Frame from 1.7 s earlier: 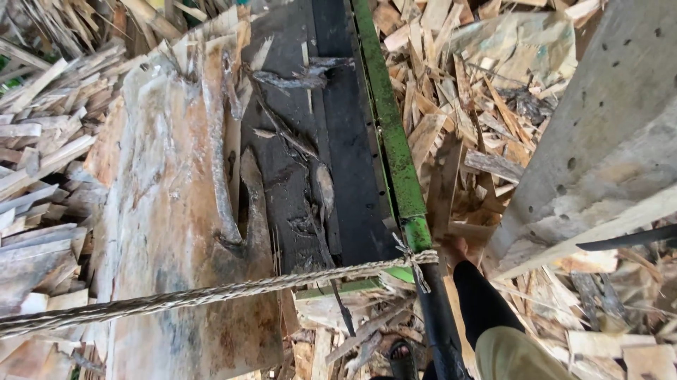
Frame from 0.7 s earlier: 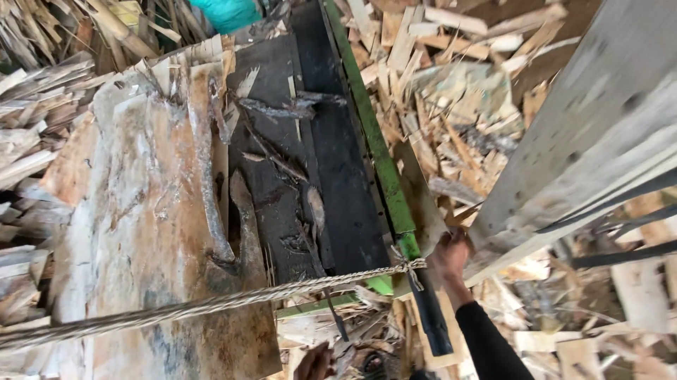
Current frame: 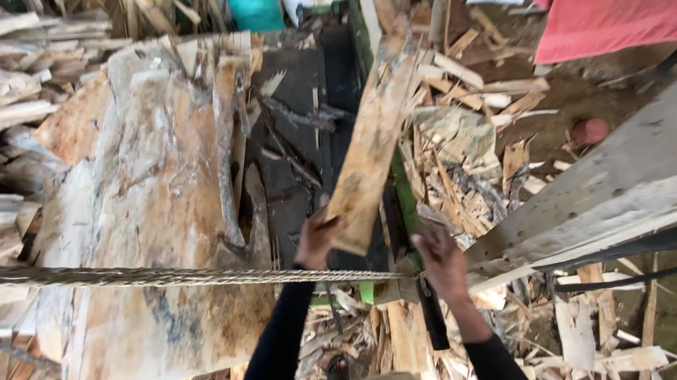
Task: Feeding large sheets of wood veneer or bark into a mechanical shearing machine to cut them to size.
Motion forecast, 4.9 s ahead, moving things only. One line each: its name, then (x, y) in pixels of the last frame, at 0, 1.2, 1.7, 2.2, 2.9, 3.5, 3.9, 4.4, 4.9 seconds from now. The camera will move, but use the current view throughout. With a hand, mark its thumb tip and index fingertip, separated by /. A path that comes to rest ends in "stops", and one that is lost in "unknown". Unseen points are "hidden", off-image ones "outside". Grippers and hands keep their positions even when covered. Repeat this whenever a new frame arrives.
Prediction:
green shear blade lever with black handle: (404, 201) (441, 182) (418, 185) (422, 182) (419, 182) (424, 183) (410, 182) (414, 174) (415, 141)
narrow veneer strip with knot hole: (374, 137) (316, 212) (290, 208) (323, 184) (371, 179) (380, 169) (378, 163) (347, 175) (272, 188)
left hand: (340, 225)/(337, 213) (239, 213)/(234, 204) (228, 231)/(226, 220) (273, 231)/(276, 218) (372, 222)/(355, 199) (380, 212)/(360, 190) (380, 210)/(362, 189) (374, 217)/(359, 210) (298, 257)/(295, 247)
right hand: (417, 244)/(423, 227) (445, 295)/(458, 271) (418, 302)/(432, 291) (424, 296)/(434, 285) (427, 297)/(440, 275) (432, 297)/(445, 275) (417, 303)/(429, 290) (423, 292)/(432, 283) (436, 291)/(447, 276)

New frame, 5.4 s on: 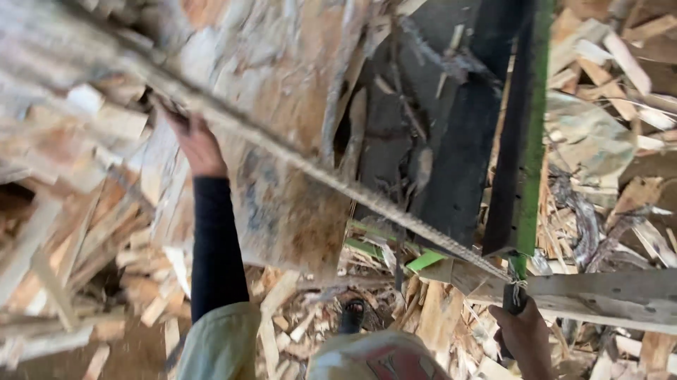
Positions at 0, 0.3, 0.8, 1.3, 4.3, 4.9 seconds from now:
green shear blade lever with black handle: (526, 148) (513, 160) (496, 153) (503, 152) hidden hidden
bunch of thin dark bark strips: (410, 114) (410, 114) (392, 94) (401, 122) hidden hidden
gray forked bark piece: (450, 61) (450, 61) (450, 61) (450, 61) (413, 66) (425, 65)
left hand: (213, 119)/(202, 108) (398, 199)/(377, 173) (405, 136)/(384, 120) (401, 167)/(400, 162) (426, 94)/(404, 74) (438, 110)/(450, 92)
right hand: (492, 307)/(511, 301) (481, 311)/(499, 310) (459, 324)/(491, 309) (461, 315)/(477, 314) unknown

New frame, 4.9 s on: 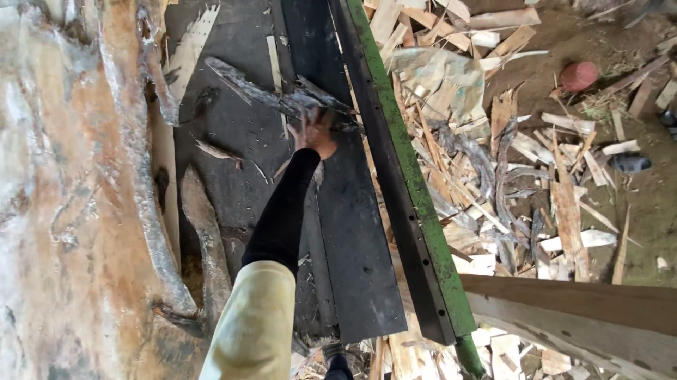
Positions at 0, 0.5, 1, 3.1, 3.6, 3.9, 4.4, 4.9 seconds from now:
green shear blade lever with black handle: hidden (431, 221) (509, 337) (509, 337) (509, 337) (509, 337) (509, 337) outside
veneer piece with ragged forked end: hidden hidden hidden (476, 280) (500, 300) (351, 362) (323, 284) (314, 327)
gray forked bark piece: (284, 97) (337, 195) outside hidden hidden hidden hidden hidden
small leaf-shaped bark chip: (336, 257) (341, 261) outside stops
left hand: (329, 140)/(333, 110) (352, 239)/(360, 237) outside outside outside outside (299, 348)/(298, 348) outside/(321, 356)

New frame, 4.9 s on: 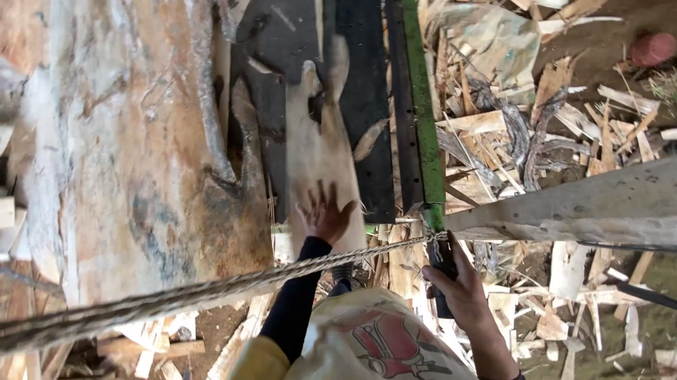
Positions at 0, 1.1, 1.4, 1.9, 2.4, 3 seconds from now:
green shear blade lever with black handle: (420, 121) (419, 120) (417, 118) (402, 116) (422, 123) (417, 133)
veneer piece with ragged forked end: (323, 158) (364, 126) (374, 118) (366, 106) (341, 149) (325, 164)
left hand: (347, 201)/(325, 182) (350, 177)/(342, 172) (358, 165)/(346, 151) (359, 161)/(352, 153) (311, 197)/(309, 180) (273, 155)/(275, 140)
right hand: (425, 269)/(444, 231) (427, 265)/(450, 231) (427, 259)/(451, 232) (408, 256)/(417, 247) (438, 268)/(450, 243) (424, 267)/(438, 247)

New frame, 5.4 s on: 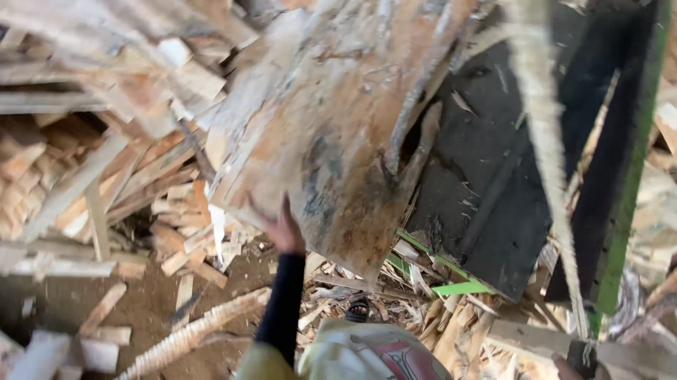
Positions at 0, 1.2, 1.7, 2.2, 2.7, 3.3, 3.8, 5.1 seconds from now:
green shear blade lever with black handle: hidden (651, 267) (651, 267) (651, 267) (651, 267) (651, 267) (651, 267) (650, 233)
large mottled veneer sheet with bark edge: (338, 121) (386, 115) (373, 109) (378, 120) (376, 117) (393, 144) (395, 154) (456, 206)
left hand: (285, 189)/(245, 191) (376, 239)/(380, 239) (365, 239)/(369, 237) (374, 248)/(378, 247) (378, 259)/(383, 257) (394, 309)/(401, 315) (339, 284)/(343, 278) (390, 340)/(395, 329)

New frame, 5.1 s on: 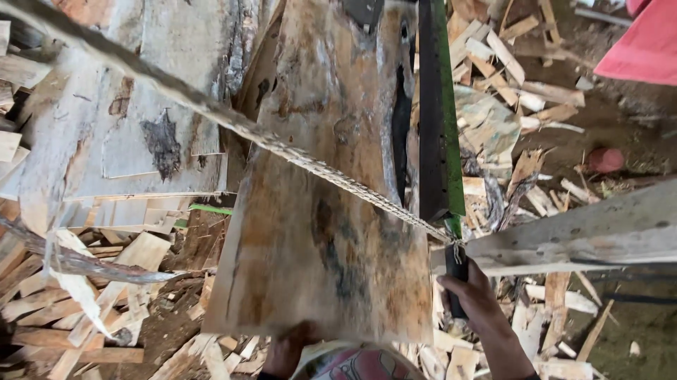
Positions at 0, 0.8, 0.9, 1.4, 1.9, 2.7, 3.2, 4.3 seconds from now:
green shear blade lever with black handle: (442, 132) (431, 126) (429, 130) (411, 133) (417, 132) (425, 133) (419, 127) (427, 131)
large mottled veneer sheet with bark edge: (328, 169) (332, 138) (331, 139) (330, 137) (343, 126) (340, 127) (337, 108) (317, 173)
left hand: (311, 322)/(312, 310) (320, 266)/(326, 260) (322, 259)/(328, 251) (326, 257)/(327, 254) (334, 220)/(336, 217) (335, 208)/(334, 198) (329, 207)/(333, 203) (298, 321)/(296, 310)
right hand: (440, 273)/(447, 263) (448, 262)/(453, 249) (446, 264)/(452, 251) (412, 273)/(426, 253) (424, 269)/(436, 253) (436, 274)/(448, 259) (406, 273)/(418, 268) (435, 282)/(439, 276)

